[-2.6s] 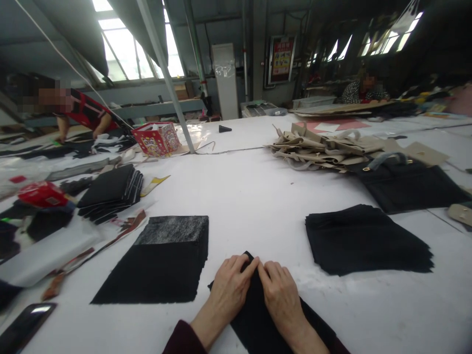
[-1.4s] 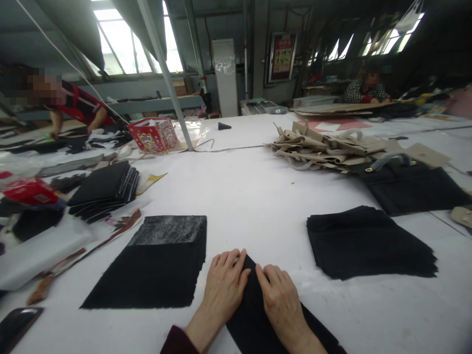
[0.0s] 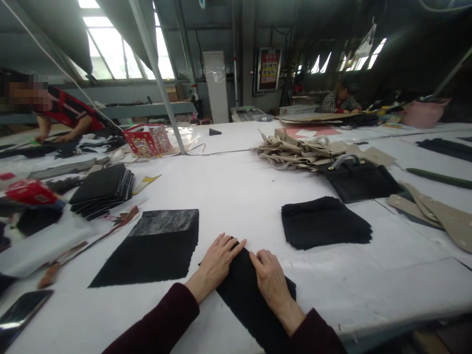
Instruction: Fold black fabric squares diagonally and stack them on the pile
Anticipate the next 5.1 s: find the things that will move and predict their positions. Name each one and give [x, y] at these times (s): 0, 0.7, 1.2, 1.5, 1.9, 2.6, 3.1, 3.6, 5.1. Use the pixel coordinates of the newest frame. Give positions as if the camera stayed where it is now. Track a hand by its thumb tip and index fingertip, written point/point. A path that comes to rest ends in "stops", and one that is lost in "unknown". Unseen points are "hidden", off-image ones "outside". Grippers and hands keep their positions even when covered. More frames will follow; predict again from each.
black fabric piece: [248, 294] [250, 298] [252, 297] [252, 296] [255, 298] [255, 297] [259, 299] [258, 299] [300, 276]
left hand: [229, 256]/[247, 242] [234, 261]/[252, 249] [240, 264]/[255, 253] [243, 269]/[258, 256] [248, 273]/[265, 263] [259, 281]/[279, 273] [262, 284]/[288, 277] [264, 285]/[292, 280] [275, 264]/[280, 253]
right hand: [257, 261]/[250, 254] [261, 266]/[254, 259] [266, 269]/[258, 263] [272, 274]/[263, 268] [279, 280]/[270, 273] [289, 290]/[281, 279] [298, 296]/[288, 286] [314, 306]/[301, 293] [324, 286]/[311, 266]

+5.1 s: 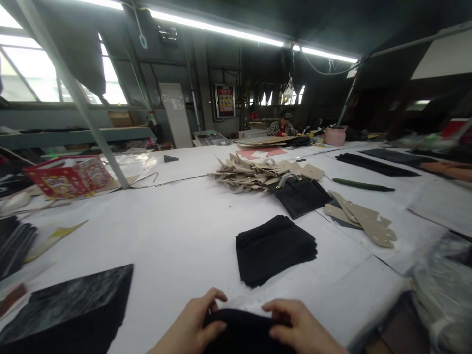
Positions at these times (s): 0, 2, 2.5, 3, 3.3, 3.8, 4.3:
black fabric piece: [247, 332] [275, 246] stops
black fabric piece: [63, 334] outside outside outside outside outside outside
left hand: [218, 325]/[225, 306] [64, 341]/[73, 337] unknown
right hand: [277, 331]/[263, 308] [99, 334]/[81, 342] [104, 326]/[86, 337] [107, 345]/outside [176, 332]/[181, 347] [184, 320]/[179, 322] [185, 329]/[174, 320]

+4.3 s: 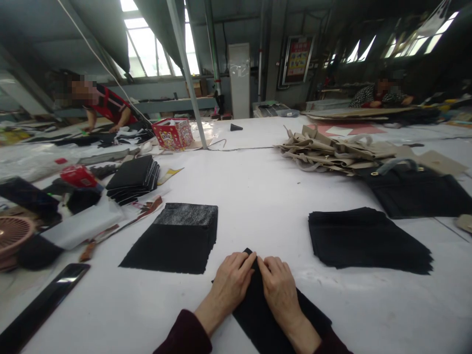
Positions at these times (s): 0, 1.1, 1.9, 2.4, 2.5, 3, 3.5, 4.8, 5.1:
black fabric piece: [264, 310] [262, 302] [260, 300] [263, 307] [264, 309] [266, 314] [267, 315] [271, 316] [272, 316]
left hand: [249, 270]/[258, 255] [248, 267]/[256, 253] [243, 259]/[254, 249] [242, 264]/[256, 250] [242, 264]/[256, 251] [247, 270]/[263, 257] [253, 275]/[270, 264] [273, 294]/[293, 285] [277, 298]/[298, 290]
right hand: [265, 270]/[256, 259] [263, 270]/[256, 259] [259, 261]/[251, 254] [268, 267]/[260, 258] [270, 269]/[261, 260] [276, 278]/[265, 266] [285, 286]/[274, 274] [308, 308]/[296, 295] [313, 314]/[300, 298]

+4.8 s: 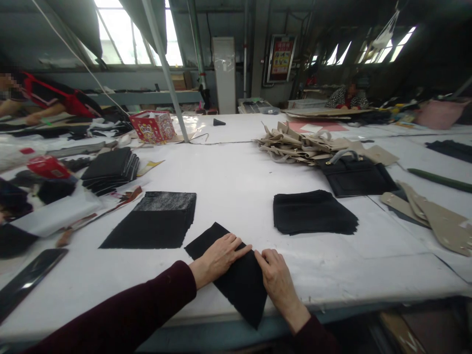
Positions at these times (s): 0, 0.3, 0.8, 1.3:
left hand: [236, 254]/[252, 246] [239, 257]/[255, 250] [243, 262]/[264, 255] [244, 262]/[267, 257]
right hand: [261, 261]/[254, 254] [265, 265]/[257, 256] [271, 270]/[263, 260] [282, 279]/[271, 265]

